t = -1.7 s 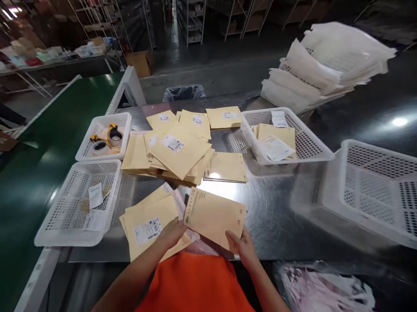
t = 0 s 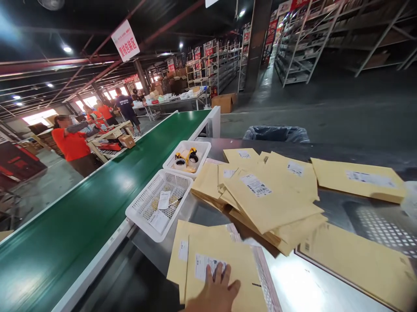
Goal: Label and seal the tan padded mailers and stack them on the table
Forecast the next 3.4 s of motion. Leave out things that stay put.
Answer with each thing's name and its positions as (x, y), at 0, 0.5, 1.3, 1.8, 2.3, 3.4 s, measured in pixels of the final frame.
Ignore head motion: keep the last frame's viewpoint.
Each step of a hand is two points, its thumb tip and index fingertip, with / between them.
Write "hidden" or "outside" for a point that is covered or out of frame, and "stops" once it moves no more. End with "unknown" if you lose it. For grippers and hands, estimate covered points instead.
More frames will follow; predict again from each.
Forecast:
tan padded mailer with label: (223, 274) (221, 283) (213, 282) (220, 283) (233, 280) (262, 191)
flat tan printed envelope: (358, 262) (358, 262) (358, 262) (358, 262) (358, 262) outside
adhesive backing strip: (264, 276) outside hidden hidden hidden hidden
tan padded mailer with label: (187, 244) (187, 244) (187, 244) (187, 244) (189, 252) (204, 259)
left hand: outside/(242, 281) outside/(245, 292) outside/(245, 283) outside/(245, 277) (192, 256)/(193, 255) (209, 280)/(220, 273)

